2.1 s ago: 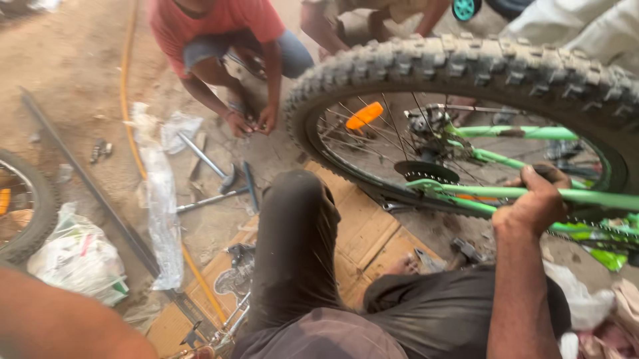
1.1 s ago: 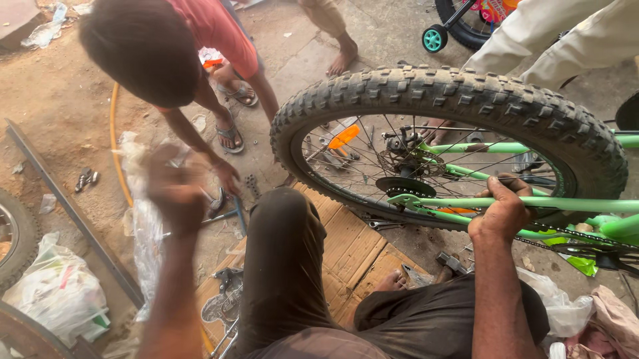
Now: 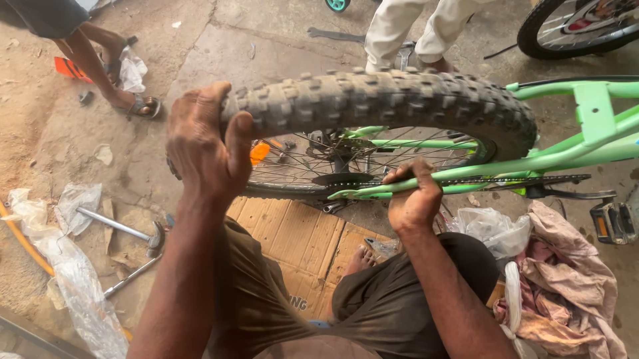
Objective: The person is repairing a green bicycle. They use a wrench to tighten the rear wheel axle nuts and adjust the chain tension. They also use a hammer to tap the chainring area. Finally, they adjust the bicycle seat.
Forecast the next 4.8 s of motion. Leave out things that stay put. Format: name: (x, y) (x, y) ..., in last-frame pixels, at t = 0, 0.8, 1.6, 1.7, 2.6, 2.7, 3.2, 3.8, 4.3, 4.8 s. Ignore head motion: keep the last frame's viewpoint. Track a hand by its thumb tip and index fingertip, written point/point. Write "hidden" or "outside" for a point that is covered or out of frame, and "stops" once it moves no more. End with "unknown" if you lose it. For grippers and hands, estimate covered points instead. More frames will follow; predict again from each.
green bicycle: (409, 140) (443, 183) (422, 229) (422, 228) (428, 157) (431, 160) (434, 164) (434, 227) (424, 236) (420, 228)
left hand: (243, 114)/(226, 84) (337, 133)/(337, 136) (340, 169)/(342, 176) (336, 169)/(336, 174) (226, 133)/(267, 144) (246, 126)/(281, 142) (298, 77)/(306, 77) (354, 168)/(362, 172) (347, 179)/(355, 179) (348, 176)/(350, 180)
right hand: (433, 160)/(418, 171) (458, 206)/(451, 193) (433, 244)/(421, 230) (431, 242)/(420, 230) (436, 202)/(434, 218) (443, 199)/(443, 216) (476, 204)/(469, 221) (478, 230)/(470, 236) (479, 230)/(468, 230) (482, 244)/(469, 240)

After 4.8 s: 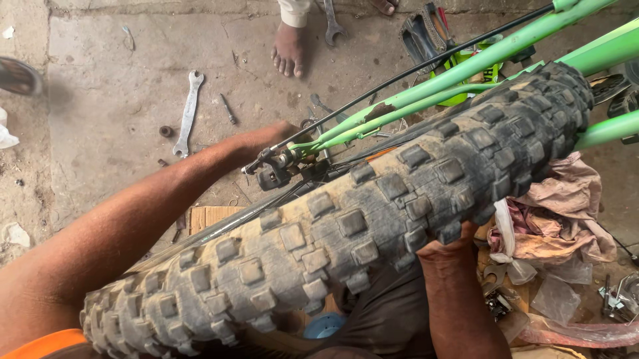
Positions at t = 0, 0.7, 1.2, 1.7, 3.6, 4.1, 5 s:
green bicycle: (399, 184) (401, 177) (401, 177) (388, 166) (361, 117) (350, 125) (343, 110)
left hand: (308, 152)/(312, 151) (307, 144)/(312, 147) (310, 147)/(313, 149) (306, 141)/(308, 144) (194, 84)/(176, 88) (54, 149)/(56, 108) (355, 152)/(356, 132)
right hand: (466, 186)/(452, 184) (469, 175)/(451, 164) (458, 176)/(434, 163) (445, 172)/(415, 155) (401, 85)/(397, 101) (382, 97)/(377, 114) (402, 120)/(405, 127)

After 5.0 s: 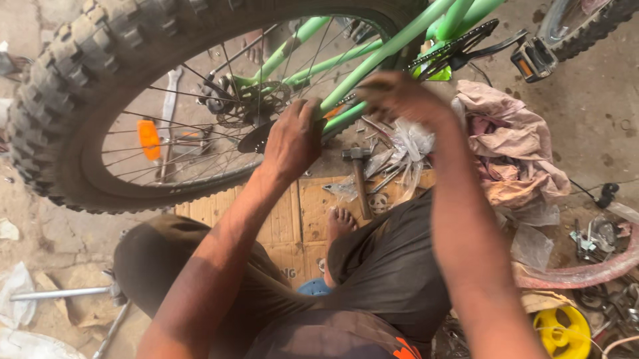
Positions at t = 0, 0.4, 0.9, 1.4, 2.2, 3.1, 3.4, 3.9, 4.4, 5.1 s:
green bicycle: (305, 80) (309, 80) (320, 82) (311, 88) (307, 85) (308, 85) (307, 84) (283, 82) (284, 72) (300, 85)
silver offset ring wrench: (286, 170) (286, 170) (286, 170) (286, 170) (286, 170) (286, 170) (287, 179) (289, 191) (290, 200) (307, 174)
left hand: (321, 119)/(319, 98) (323, 121)/(322, 98) (214, 84)/(136, 16) (186, 86)/(87, 23) (204, 87)/(107, 23) (199, 87)/(103, 21) (195, 85)/(92, 15) (217, 99)/(120, 37) (226, 104)/(127, 45) (230, 76)/(149, 27)
right hand: (360, 87)/(366, 98) (404, 60)/(415, 58) (425, 51)/(432, 48) (327, 145)/(329, 138) (307, 154)/(297, 162) (302, 154)/(299, 159) (307, 156)/(299, 165) (295, 193)/(286, 180) (289, 204)/(293, 203) (314, 173)/(308, 173)

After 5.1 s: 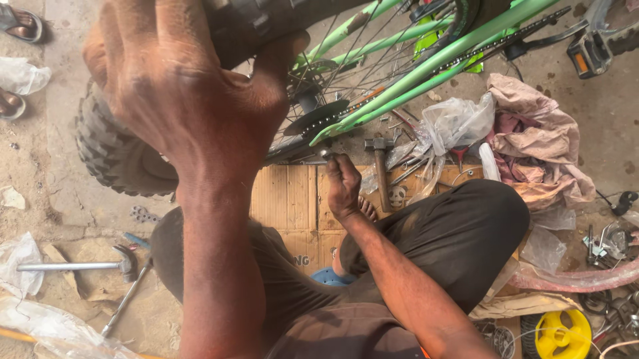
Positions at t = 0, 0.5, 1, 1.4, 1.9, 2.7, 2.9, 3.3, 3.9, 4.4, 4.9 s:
silver offset ring wrench: (330, 162) (322, 159) (377, 130) (283, 177) (322, 157) (289, 172) (285, 174) (291, 172) (287, 177) (304, 185) (358, 143)
left hand: (276, 53)/outside (270, 52)/outside (264, 63)/outside (275, 63)/outside (269, 57)/outside (255, 46)/outside (247, 53)/outside (264, 60)/outside (273, 78)/outside (318, 103)/(240, 41) (344, 162)/(341, 156)
right hand: (332, 160)/(325, 159) (329, 150)/(312, 156) (385, 136)/(359, 131) (310, 182)/(299, 177) (330, 174)/(321, 175) (291, 172)/(285, 170) (305, 162)/(293, 164) (315, 151)/(304, 155) (323, 151)/(304, 157) (337, 163)/(315, 169) (448, 91)/(424, 95)

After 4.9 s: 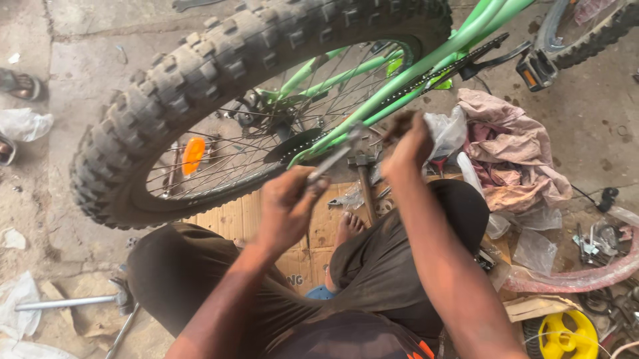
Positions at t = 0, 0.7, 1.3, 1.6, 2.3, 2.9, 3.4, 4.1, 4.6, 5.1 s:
green bicycle: (329, 95) (344, 89) (358, 123) (361, 131) (363, 127) (363, 78) (408, 148) (455, 170) (506, 160) (504, 158)
silver offset ring wrench: (334, 160) (308, 127) (292, 108) (288, 125) (284, 130) (231, 113) (265, 137) (283, 170) (272, 169) (287, 167)
left hand: (326, 179)/(324, 174) (39, 115)/(47, 111) (291, 121)/(289, 127) (287, 131)/(286, 138) (291, 128)/(289, 131) (228, 118)/(228, 118) (251, 141)/(268, 128) (290, 186)/(300, 152) (287, 181)/(296, 147) (312, 175)/(317, 165)
right hand: (420, 108)/(399, 112) (425, 71)/(411, 93) (443, 87)/(426, 102) (448, 101)/(431, 115) (446, 89)/(425, 103) (433, 38)/(413, 57) (507, 104)/(480, 115) (554, 141)/(522, 149) (561, 121)/(528, 137) (570, 123)/(536, 140)

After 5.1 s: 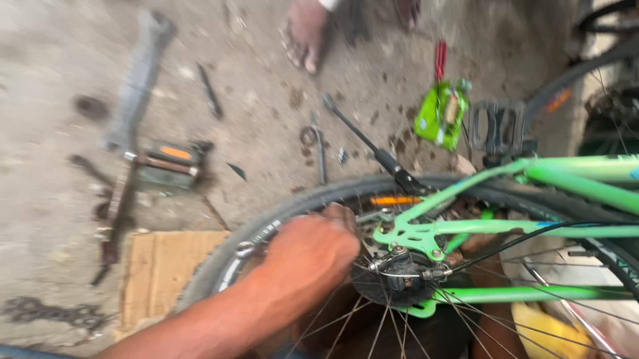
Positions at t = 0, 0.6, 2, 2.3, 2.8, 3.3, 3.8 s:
green bicycle: (479, 249) (395, 218) (351, 165) (375, 188) (396, 205) (399, 205) (381, 195)
silver offset ring wrench: (315, 230) (273, 167) (308, 70) (308, 70) (308, 70) (281, 85) (227, 164)
left hand: (336, 241)/(337, 223) (253, 184)/(271, 167) (325, 151)/(317, 147) (291, 112)/(296, 107) (271, 102)/(262, 65) (278, 89)/(268, 61) (201, 153)/(195, 143)
right hand: (499, 206)/(473, 207) (448, 185)/(425, 182) (430, 134)/(414, 128) (436, 160)/(421, 155) (442, 176)/(430, 171) (444, 172)/(432, 167) (436, 158)/(425, 151)

